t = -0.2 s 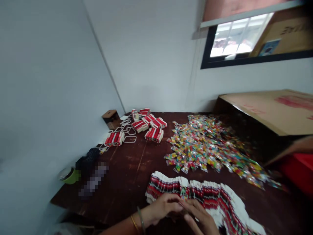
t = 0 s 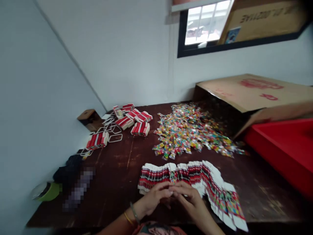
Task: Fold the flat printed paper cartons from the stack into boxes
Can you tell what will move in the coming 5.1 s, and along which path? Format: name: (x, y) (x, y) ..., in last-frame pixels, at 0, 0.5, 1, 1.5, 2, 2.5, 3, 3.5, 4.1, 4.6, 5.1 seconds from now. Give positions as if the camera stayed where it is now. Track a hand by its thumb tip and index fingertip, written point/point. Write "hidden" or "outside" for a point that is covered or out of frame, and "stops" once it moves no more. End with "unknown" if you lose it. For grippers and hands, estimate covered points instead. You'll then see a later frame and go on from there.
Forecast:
colorful printed paper carton: (171, 195) (173, 190) (175, 204) hidden hidden hidden hidden hidden hidden hidden hidden
colorful printed paper carton: (234, 204) (234, 204) (234, 204) (234, 204) (238, 202) (207, 192) (196, 216) (189, 218) (185, 224) stops
left hand: (171, 194)/(175, 190) (173, 195)/(177, 190) (176, 197)/(180, 193) (181, 195)/(186, 191) (179, 203)/(182, 201) (204, 201)/(206, 200) (200, 227)/(200, 218) (185, 212)/(181, 197) (178, 217)/(185, 202) (176, 224)/(182, 202) (177, 215)/(185, 215)
right hand: (175, 195)/(168, 192) (177, 195)/(169, 195) (178, 194)/(171, 187) (226, 190)/(221, 186) (232, 205)/(241, 201) (209, 201)/(206, 191) (194, 213)/(195, 218) (193, 205)/(193, 210) (184, 207)/(181, 222) (181, 215)/(174, 212) (183, 205)/(177, 206)

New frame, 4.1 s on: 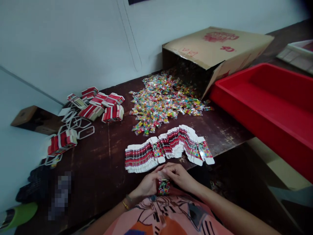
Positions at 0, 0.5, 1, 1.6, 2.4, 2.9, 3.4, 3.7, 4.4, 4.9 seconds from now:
colorful printed paper carton: (163, 185) (162, 183) (164, 183) (162, 183) (158, 183) (143, 187) (140, 167) (152, 165) (148, 174) (150, 172)
small clear candy packet: hidden hidden hidden hidden hidden (174, 117) (171, 124) (154, 153) hidden hidden
left hand: (162, 179)/(167, 165) (161, 184)/(165, 166) (160, 178)/(167, 174) (160, 177)/(168, 175) (158, 176)/(161, 169) (145, 201)/(150, 185) (142, 168)/(145, 162) (155, 175)/(156, 161) (146, 167)/(158, 170) (151, 172)/(157, 169)
right hand: (163, 170)/(163, 182) (162, 177)/(157, 177) (163, 169)/(160, 171) (162, 168)/(161, 173) (165, 145)/(162, 144) (172, 118)/(174, 114) (170, 122)/(169, 126) (153, 158)/(153, 160) (158, 165)/(156, 156) (153, 175)/(147, 171)

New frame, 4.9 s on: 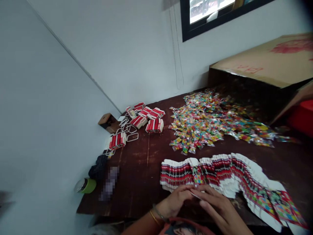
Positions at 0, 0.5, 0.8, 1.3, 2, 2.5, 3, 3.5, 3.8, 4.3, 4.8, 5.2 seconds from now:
colorful printed paper carton: (196, 196) (194, 204) (198, 204) (195, 200) (206, 198) (203, 192) (283, 226) hidden hidden hidden hidden hidden
colorful printed paper carton: (286, 208) (286, 208) (286, 208) (286, 208) (286, 208) (286, 208) (286, 208) (286, 208) (281, 206) (224, 192) (213, 206) (212, 195)
left hand: (194, 198)/(201, 196) (193, 198)/(200, 191) (202, 203)/(205, 192) (199, 204)/(204, 199) (212, 205)/(215, 201) (208, 194)/(212, 187) (216, 206)/(224, 204) (215, 202)/(219, 200) (229, 217)/(232, 210) (227, 206)/(232, 207) (219, 211)/(222, 206) (219, 202)/(220, 188)
right hand: (199, 202)/(189, 194) (196, 194)/(188, 189) (200, 191)/(195, 190) (201, 191)/(197, 194) (214, 195)/(207, 192) (211, 187)/(202, 179) (277, 207)/(262, 202) (255, 170)/(266, 160) (280, 196)/(284, 199) (231, 190)/(228, 184) (219, 200)/(216, 193) (222, 200)/(219, 198)

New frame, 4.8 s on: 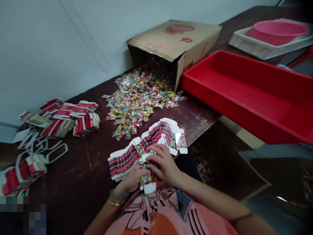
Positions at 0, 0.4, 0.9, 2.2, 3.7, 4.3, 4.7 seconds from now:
colorful printed paper carton: (146, 174) (145, 166) (143, 172) (143, 189) (119, 171) (122, 175) (131, 171)
left hand: (151, 174)/(153, 167) (151, 166)/(152, 155) (157, 173)/(157, 167) (147, 181)/(151, 164) (128, 162)/(136, 160) (134, 165)/(140, 157) (143, 169)/(147, 160)
right hand: (149, 166)/(147, 162) (152, 163)/(150, 164) (149, 171)/(152, 170) (147, 176)/(146, 178) (130, 159)/(128, 161) (133, 162)/(129, 164) (139, 160)/(137, 160)

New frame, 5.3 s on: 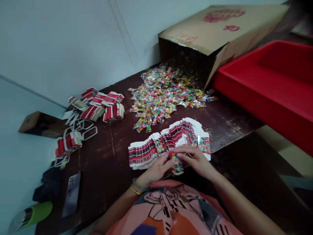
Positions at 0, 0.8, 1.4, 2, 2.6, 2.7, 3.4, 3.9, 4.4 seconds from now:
colorful printed paper carton: (204, 145) (199, 143) (179, 167) (181, 176) (180, 176) (180, 178) (177, 183) (164, 182) (138, 161)
left hand: (174, 161)/(177, 150) (188, 167)/(193, 165) (184, 173)/(185, 161) (193, 182)/(188, 180) (179, 175)/(172, 158) (180, 178)/(176, 163) (175, 178)/(179, 164) (165, 179)/(167, 169) (141, 164)/(142, 153)
right hand: (181, 154)/(175, 153) (208, 154)/(203, 145) (181, 165)/(182, 164) (182, 170)/(185, 175) (185, 164)/(186, 168) (184, 170)/(184, 170) (174, 172)/(170, 174) (158, 134)/(156, 132) (152, 130)/(148, 129)

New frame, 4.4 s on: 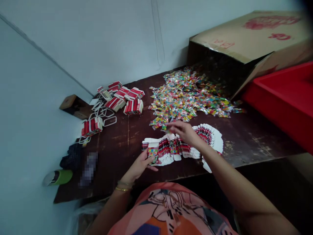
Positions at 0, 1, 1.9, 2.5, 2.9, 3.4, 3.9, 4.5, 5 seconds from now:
colorful printed paper carton: (153, 155) (172, 161) (176, 168) hidden hidden hidden hidden hidden hidden
colorful printed paper carton: (215, 155) (215, 155) (215, 155) (215, 155) (209, 148) (198, 168) (199, 180) (195, 187) (189, 188)
left hand: (155, 158)/(156, 149) (169, 152)/(177, 159) (178, 164)/(181, 159) (195, 172)/(199, 172) (196, 164)/(201, 167) (198, 173)/(199, 167) (206, 190)/(200, 182) (192, 178)/(193, 177) (187, 185)/(192, 167)
right hand: (170, 129)/(167, 127) (181, 153)/(178, 148) (180, 164)/(174, 157) (211, 166)/(207, 159) (206, 156)/(211, 147) (200, 172)/(198, 162) (205, 184)/(208, 186) (198, 182)/(195, 179) (188, 177)/(185, 177)

